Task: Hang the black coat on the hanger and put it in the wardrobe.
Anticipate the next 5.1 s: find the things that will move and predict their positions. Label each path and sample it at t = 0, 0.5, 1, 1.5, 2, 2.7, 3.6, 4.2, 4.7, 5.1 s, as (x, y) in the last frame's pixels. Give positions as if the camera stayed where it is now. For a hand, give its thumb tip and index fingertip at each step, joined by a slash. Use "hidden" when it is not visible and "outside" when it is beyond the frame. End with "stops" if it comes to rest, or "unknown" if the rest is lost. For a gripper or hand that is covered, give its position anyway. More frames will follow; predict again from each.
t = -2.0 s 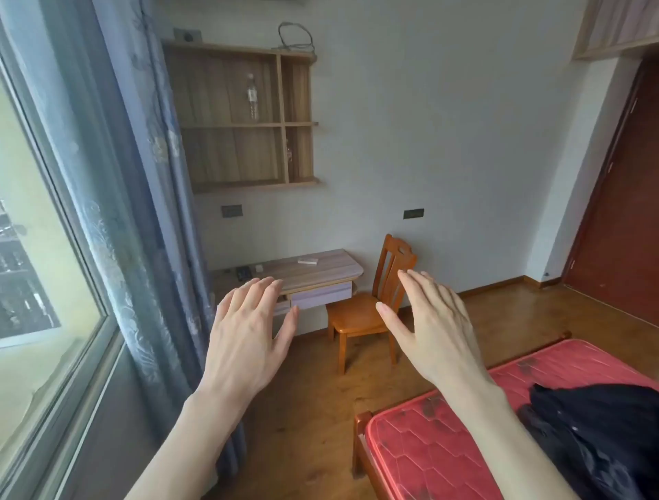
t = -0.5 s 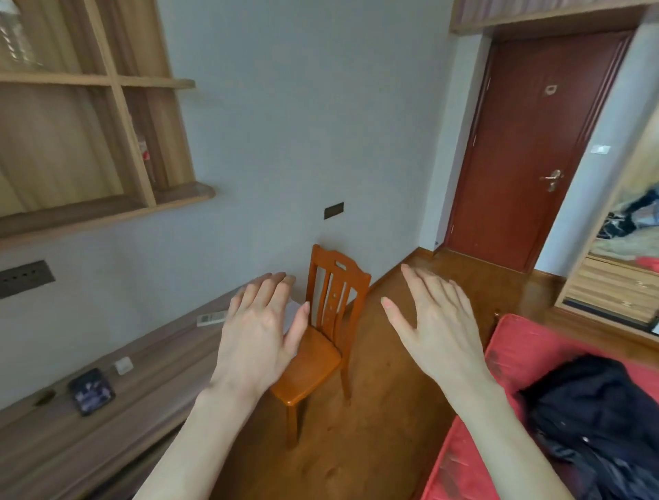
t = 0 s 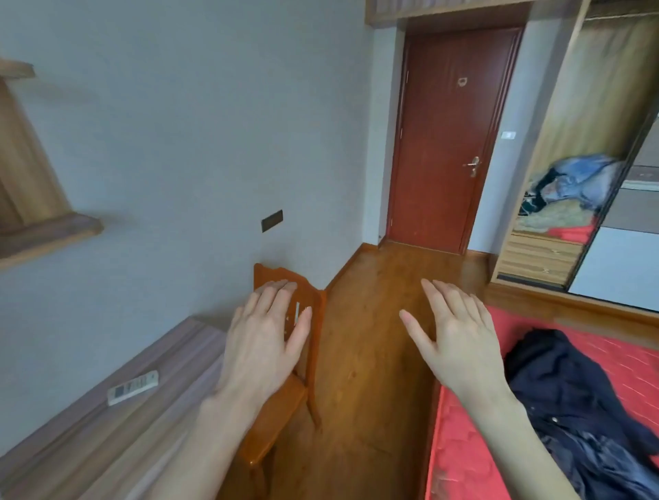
left hand: (303, 307)/(293, 289) (355, 239)/(348, 230) (377, 204)/(374, 201) (390, 183)/(388, 182) (423, 175)/(422, 175) (441, 160)/(441, 158) (479, 155)/(484, 154) (539, 155)/(546, 155) (594, 163)/(606, 161) (634, 169)/(650, 171)
right hand: (409, 311)/(429, 286) (422, 252)/(444, 239) (420, 213)/(438, 206) (422, 190)/(438, 188) (446, 179)/(459, 179) (460, 165)/(471, 163) (489, 155)/(504, 155) (549, 160)/(565, 160) (598, 167)/(615, 167) (632, 173)/(647, 173)

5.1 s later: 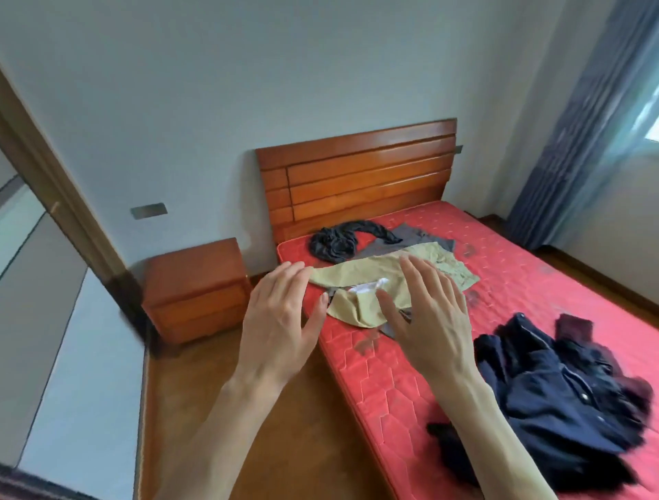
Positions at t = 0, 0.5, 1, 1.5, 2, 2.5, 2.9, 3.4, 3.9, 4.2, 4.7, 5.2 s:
black coat: (546, 407) (546, 407) (546, 407) (546, 407) (546, 407) (546, 407) (528, 371) (566, 321) (576, 283) (602, 275) (648, 273) outside
left hand: (323, 291)/(307, 268) (450, 275)/(440, 257) (529, 300)/(527, 283) (534, 330)/(535, 319) (488, 398)/(493, 390) (441, 427)/(464, 426) (462, 426)/(464, 430) (519, 381)/(508, 374) (574, 289)/(576, 279) (595, 230)/(598, 236) (656, 185)/(658, 169) outside
right hand: (383, 291)/(405, 260) (522, 301)/(553, 284) (587, 350)/(625, 343) (583, 379)/(617, 380) (505, 424)/(526, 424) (455, 453)/(482, 441) (468, 466)/(481, 449) (546, 403)/(548, 411) (631, 284)/(629, 291) outside outside outside

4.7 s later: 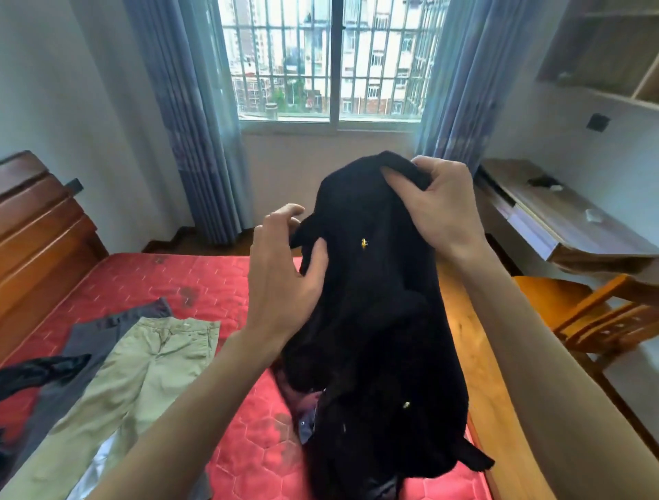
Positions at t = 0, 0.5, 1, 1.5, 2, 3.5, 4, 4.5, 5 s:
black coat: (376, 335) (398, 341) (389, 392) (364, 384) (361, 369) (360, 375) (353, 355) (377, 339) (372, 349)
left hand: (318, 242)/(306, 218) (386, 294)/(375, 303) (385, 270)/(392, 286) (375, 241)/(367, 265) (336, 271)/(329, 293) (378, 230)/(375, 241) (345, 269)/(324, 264) (335, 203)/(318, 217) (351, 276)/(325, 255)
right hand: (384, 167)/(389, 189) (388, 169)/(396, 197) (386, 277)/(382, 277) (376, 332)/(386, 328) (441, 281)/(430, 290) (405, 290)/(406, 286) (446, 241)/(444, 241) (447, 269)/(458, 269) (489, 232)/(493, 227)

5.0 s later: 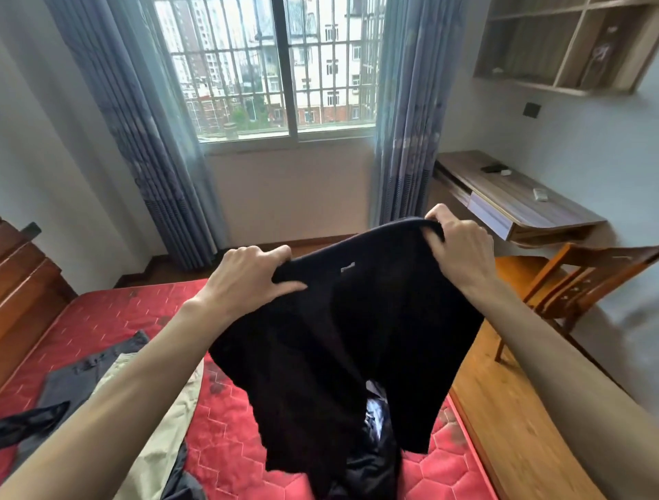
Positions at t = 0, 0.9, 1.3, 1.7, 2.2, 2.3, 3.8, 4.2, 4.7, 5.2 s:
black coat: (345, 345) (422, 443) outside hidden hidden hidden hidden hidden hidden hidden
left hand: (308, 280)/(284, 265) (392, 323)/(371, 309) (576, 451)/(541, 442) unknown
right hand: (426, 224)/(429, 219) outside/(654, 345) unknown

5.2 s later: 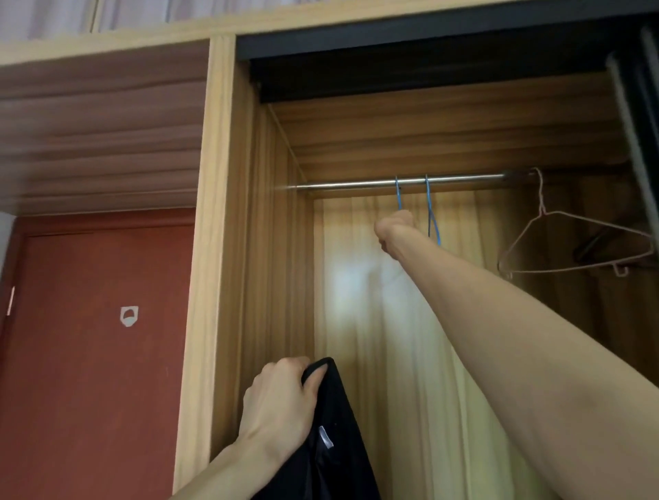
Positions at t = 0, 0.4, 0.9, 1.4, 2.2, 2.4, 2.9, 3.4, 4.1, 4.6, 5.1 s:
black coat: (324, 454) (309, 491) outside outside hidden hidden hidden hidden hidden hidden hidden
blue wire hanger: (399, 219) (373, 221) (391, 356) outside hidden hidden hidden hidden hidden hidden hidden
left hand: (320, 356)/(304, 394) (320, 358)/(310, 394) (333, 373)/(322, 409) (330, 450)/outside unknown
right hand: (380, 233)/(386, 226) (380, 225)/(376, 234) (409, 361)/(413, 376) (534, 464)/(512, 477) unknown

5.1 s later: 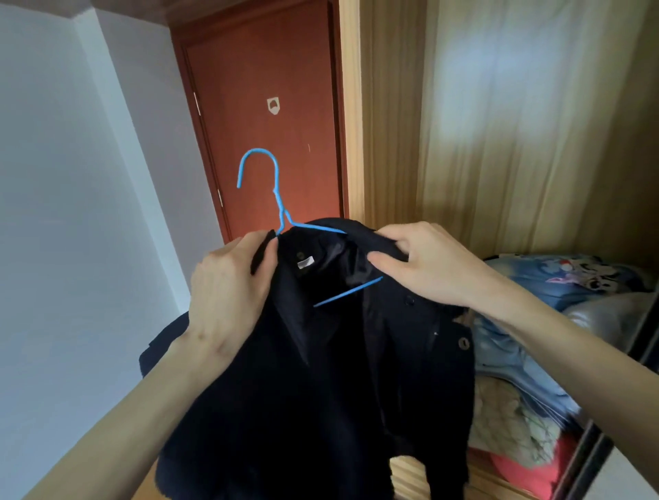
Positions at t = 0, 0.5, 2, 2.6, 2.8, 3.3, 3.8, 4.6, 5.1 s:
black coat: (314, 371) (348, 378) (397, 363) (469, 344) (506, 320) (545, 240) (512, 163) (477, 89) (479, 63)
blue wire hanger: (301, 268) (333, 280) (404, 257) (453, 243) (492, 216) (531, 130) (502, 55) outside outside
left hand: (268, 242)/(269, 237) (312, 250)/(312, 240) (381, 227)/(372, 243) (443, 208)/(427, 220) (480, 175)/(464, 189) (512, 105)/(511, 97) (484, 72)/(473, 39) outside outside
right hand: (367, 252)/(365, 260) (392, 273)/(407, 266) (452, 219)/(483, 243) (531, 229)/(519, 226) (566, 221)/(551, 188) (600, 114)/(620, 128) (554, 27)/(567, 28) outside outside

